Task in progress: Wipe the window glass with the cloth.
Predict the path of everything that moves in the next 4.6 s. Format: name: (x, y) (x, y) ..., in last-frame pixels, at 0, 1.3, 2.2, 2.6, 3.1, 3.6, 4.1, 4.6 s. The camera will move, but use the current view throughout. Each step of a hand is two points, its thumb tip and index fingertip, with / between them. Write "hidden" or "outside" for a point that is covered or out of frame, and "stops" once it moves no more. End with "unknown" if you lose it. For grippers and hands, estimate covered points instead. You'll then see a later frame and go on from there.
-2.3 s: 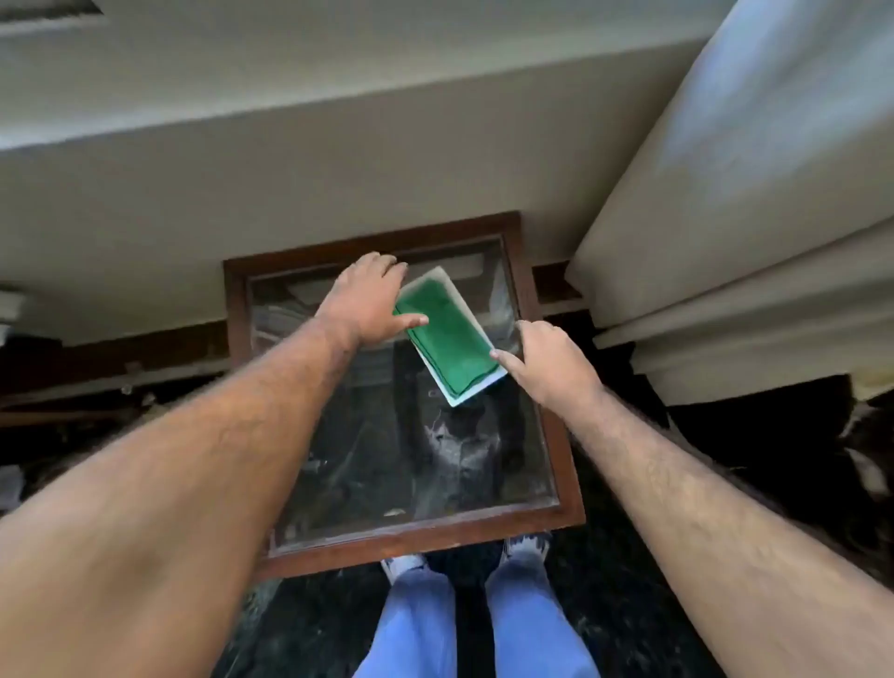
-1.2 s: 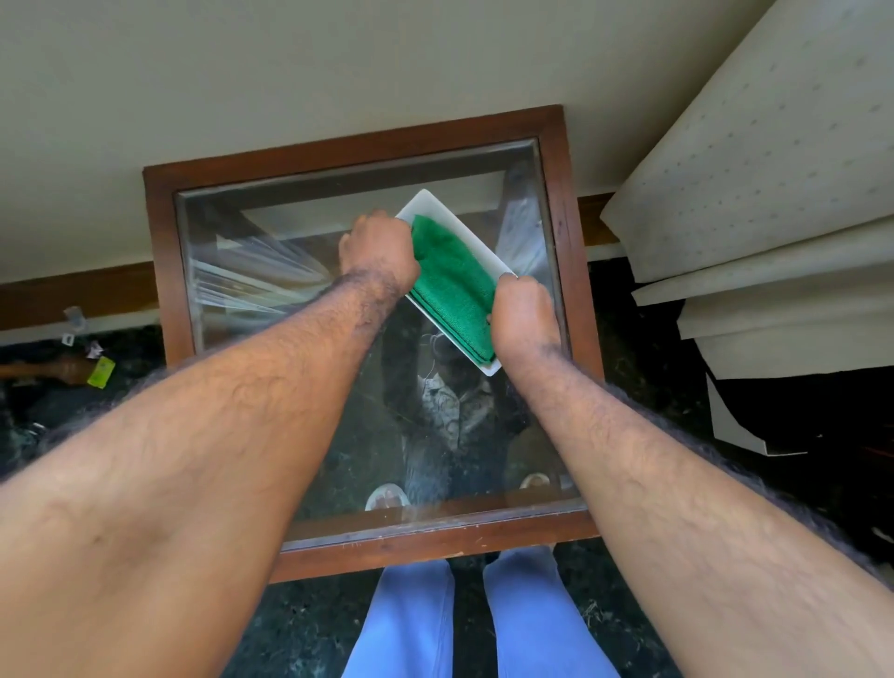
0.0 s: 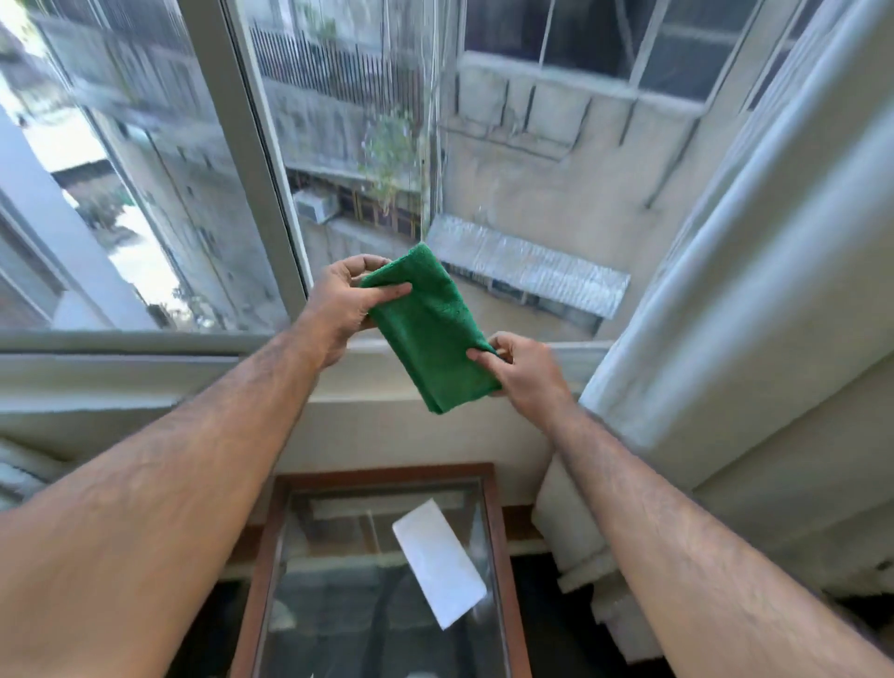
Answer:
folded green cloth: (430, 328) outside outside outside outside outside outside outside
left hand: (408, 290)/(399, 271) outside outside outside outside outside outside outside
right hand: (469, 351)/(478, 361) outside outside outside outside outside outside outside

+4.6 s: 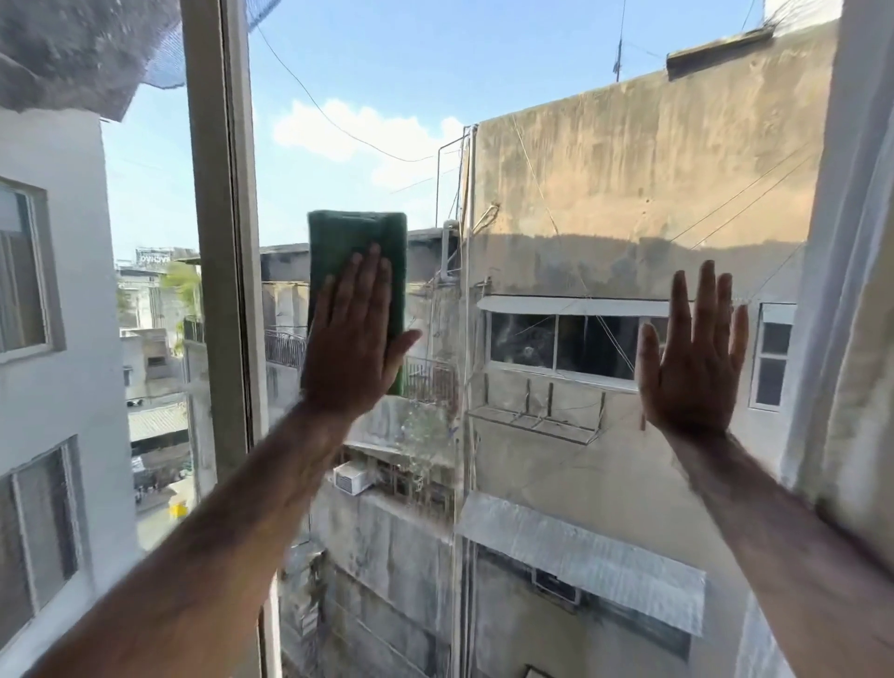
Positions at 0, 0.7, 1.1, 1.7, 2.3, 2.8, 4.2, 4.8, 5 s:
folded green cloth: (356, 301) (363, 405) (357, 314) (447, 371) (527, 330) (555, 301) (419, 287) (351, 382) (353, 381)
left hand: (417, 326)/(380, 263) (433, 434)/(379, 376) (430, 335)/(370, 284) (514, 414)/(471, 344) (597, 377)/(549, 304) (625, 350)/(590, 275) (499, 300)/(428, 256) (411, 403)/(368, 345) (382, 364)/(368, 333)

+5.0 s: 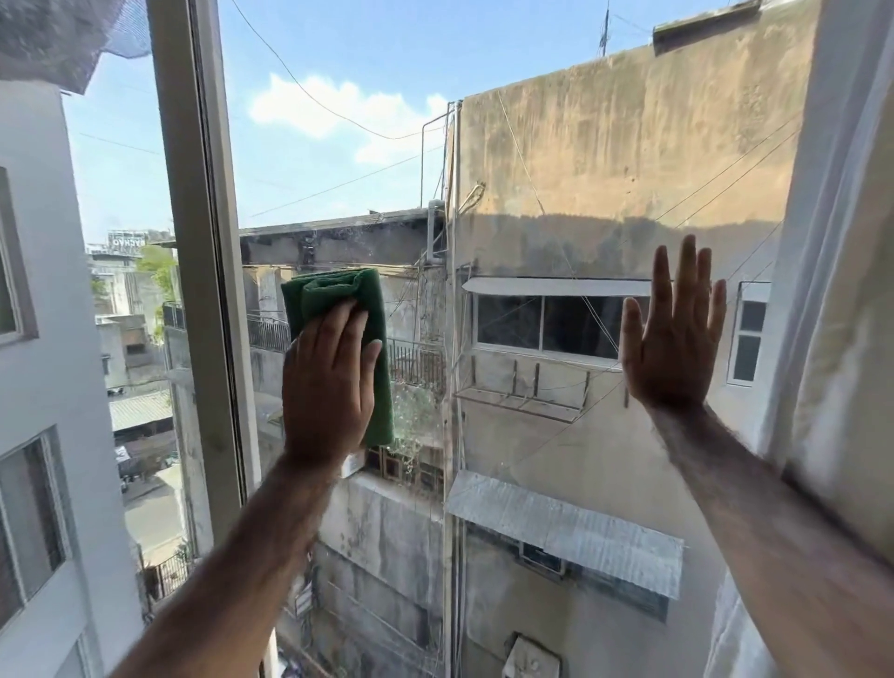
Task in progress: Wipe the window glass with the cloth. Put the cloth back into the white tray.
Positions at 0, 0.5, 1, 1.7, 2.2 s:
folded green cloth: (341, 358) (346, 358) (373, 379) outside outside
left hand: (369, 340)/(355, 309) (338, 307)/(318, 267) (364, 327)/(349, 306) outside/(325, 677) outside
right hand: (638, 295)/(677, 243) (639, 294)/(678, 244) (464, 376)/(498, 296) outside outside

